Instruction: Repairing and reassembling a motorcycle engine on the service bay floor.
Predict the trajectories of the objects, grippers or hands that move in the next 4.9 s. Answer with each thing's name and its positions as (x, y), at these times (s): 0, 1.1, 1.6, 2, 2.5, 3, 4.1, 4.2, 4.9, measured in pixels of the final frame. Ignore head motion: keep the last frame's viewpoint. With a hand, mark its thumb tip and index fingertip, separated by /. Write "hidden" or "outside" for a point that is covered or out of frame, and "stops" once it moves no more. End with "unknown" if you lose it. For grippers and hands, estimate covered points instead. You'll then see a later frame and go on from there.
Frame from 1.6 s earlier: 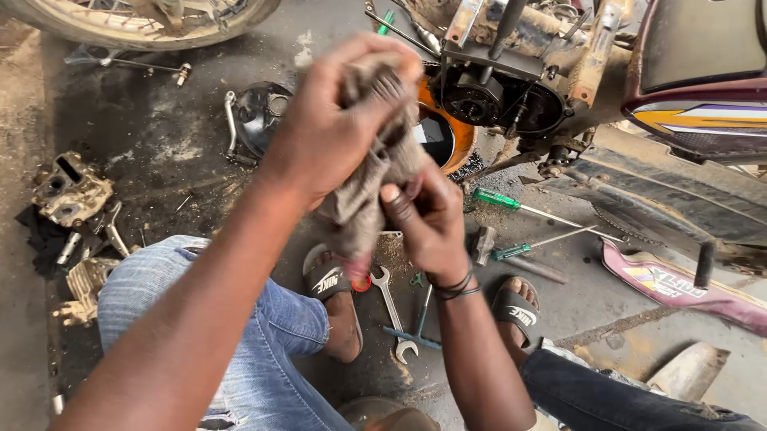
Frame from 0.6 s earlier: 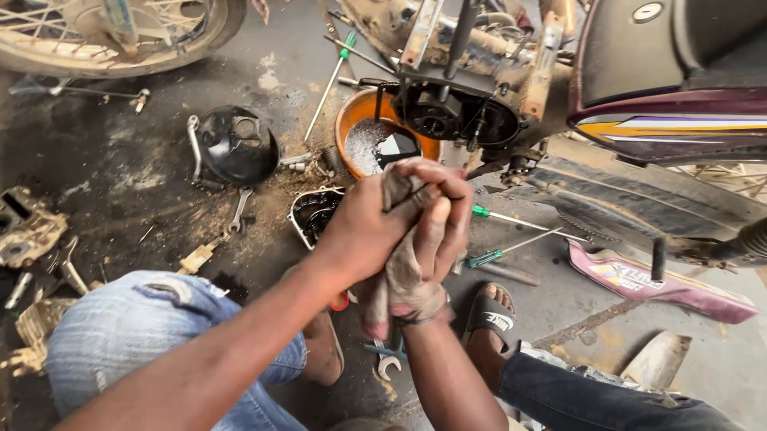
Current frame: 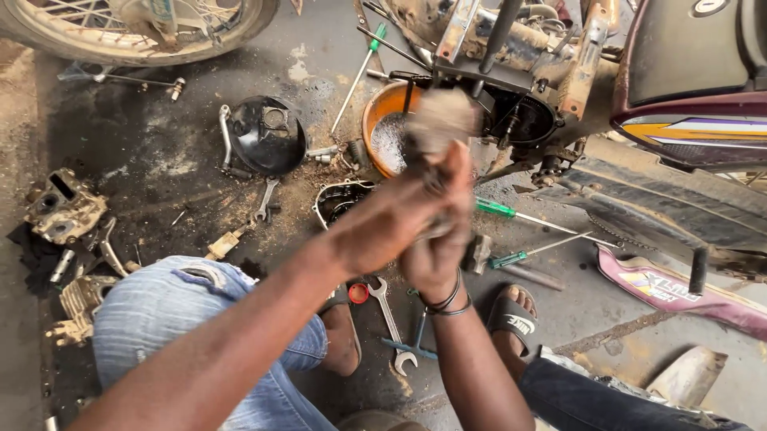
dirty grey and maroon rag: (437, 138) (368, 216) (416, 125) (374, 164) (433, 179) (485, 237) (339, 346) stops
left hand: (453, 173)/(454, 218) (429, 272)/(435, 252) (423, 195)/(418, 186) (419, 161)/(406, 120) (493, 123)/(467, 115) (614, 188)/(564, 121) (451, 207)/(444, 179) (423, 189)/(422, 177) (432, 229)/(435, 197)
right hand: (415, 198)/(449, 163) (405, 230)/(398, 220) (460, 160)/(446, 130) (432, 197)/(410, 199) (480, 214)/(457, 195) (569, 191)/(540, 160) (383, 271)/(379, 249) (433, 252)/(428, 229) (532, 324)/(516, 288)

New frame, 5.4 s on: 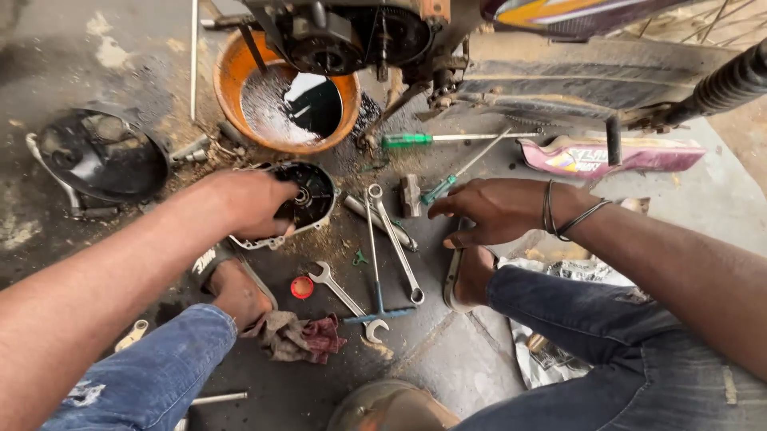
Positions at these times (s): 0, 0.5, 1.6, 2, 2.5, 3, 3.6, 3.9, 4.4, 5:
left hand: (282, 239)/(281, 206) (283, 216)/(277, 184) (276, 210)/(284, 176) (279, 211)/(284, 172) (280, 211)/(285, 171) (278, 210)/(283, 169) (315, 186)/(318, 146) (327, 184)/(318, 149) (319, 189)/(316, 157) (290, 187)/(287, 148)
right hand: (449, 243)/(432, 213) (440, 244)/(422, 213) (444, 237)/(431, 215) (443, 237)/(428, 213) (442, 236)/(427, 211) (436, 233)/(414, 194) (405, 229)/(373, 177) (376, 218)/(338, 165) (402, 223)/(382, 191) (396, 218)/(376, 188)

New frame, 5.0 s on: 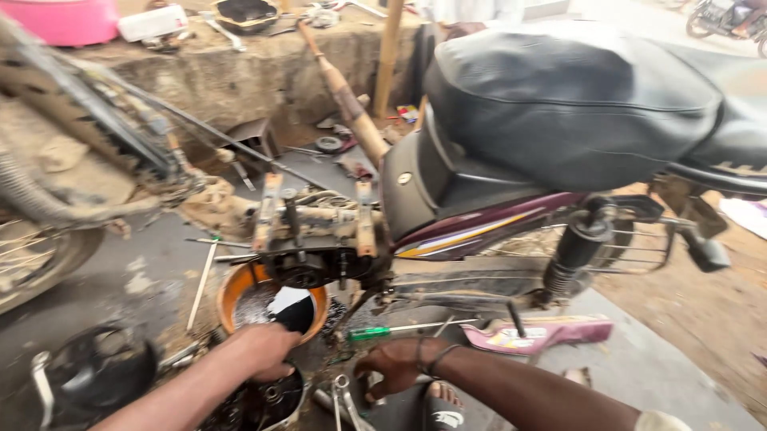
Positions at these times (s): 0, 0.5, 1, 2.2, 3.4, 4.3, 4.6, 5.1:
left hand: (288, 374)/(290, 343) (295, 371)/(298, 338) (306, 377)/(300, 352) (290, 375)/(297, 342) (292, 374)/(298, 338) (292, 375)/(299, 340) (291, 376)/(297, 340) (285, 378)/(288, 346)

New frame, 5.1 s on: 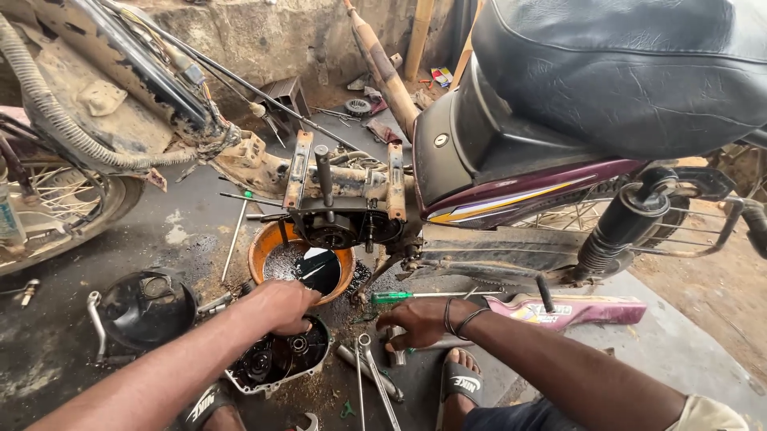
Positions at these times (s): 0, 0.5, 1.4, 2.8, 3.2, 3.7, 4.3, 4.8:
left hand: (307, 329)/(310, 300) (298, 331)/(304, 302) (298, 329)/(303, 300) (298, 327)/(305, 297) (298, 324)/(306, 296) (304, 313)/(301, 288) (326, 150)/(323, 145) (259, 112)/(272, 111)
right hand: (390, 350)/(380, 329) (393, 349)/(382, 326) (394, 351)/(382, 326) (401, 349)/(385, 325) (400, 351)/(386, 329) (401, 351)/(387, 331) (409, 359)/(391, 337) (412, 357)/(396, 336)

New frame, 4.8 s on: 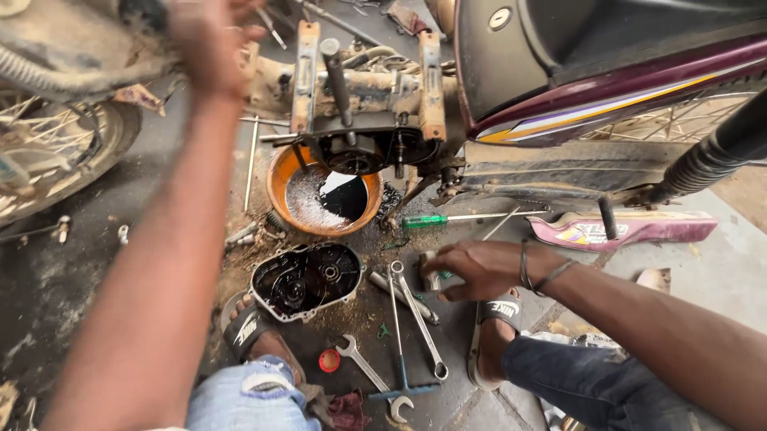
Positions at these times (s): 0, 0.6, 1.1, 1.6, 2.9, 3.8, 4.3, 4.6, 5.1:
left hand: outside (298, 20)/outside outside (388, 27)/(375, 34) (371, 70)/(359, 42) (365, 85)/(352, 61) (366, 92)/(354, 50) (359, 86)/(343, 64) (351, 78)/(352, 62)
right hand: (443, 301)/(423, 276) (441, 322)/(419, 287) (421, 327)/(401, 290) (398, 324)/(384, 296) (426, 298)/(419, 280) (431, 299)/(426, 281) (414, 306)/(408, 285) (423, 303)/(417, 285) (427, 303)/(421, 283)

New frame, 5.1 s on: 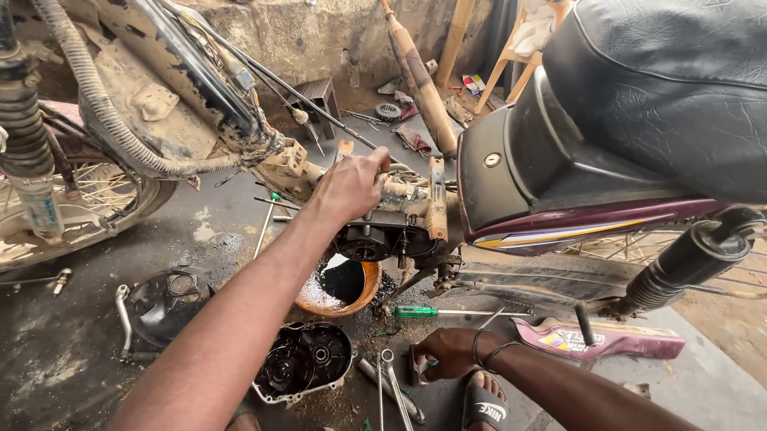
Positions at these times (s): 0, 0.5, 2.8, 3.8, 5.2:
left hand: (379, 179)/(381, 168) (386, 177)/(385, 166) (404, 184)/(396, 180) (370, 179)/(369, 150) unknown
right hand: (424, 383)/(419, 364) (428, 382)/(423, 365) (394, 345)/(377, 330) (378, 410)/(341, 317) unknown

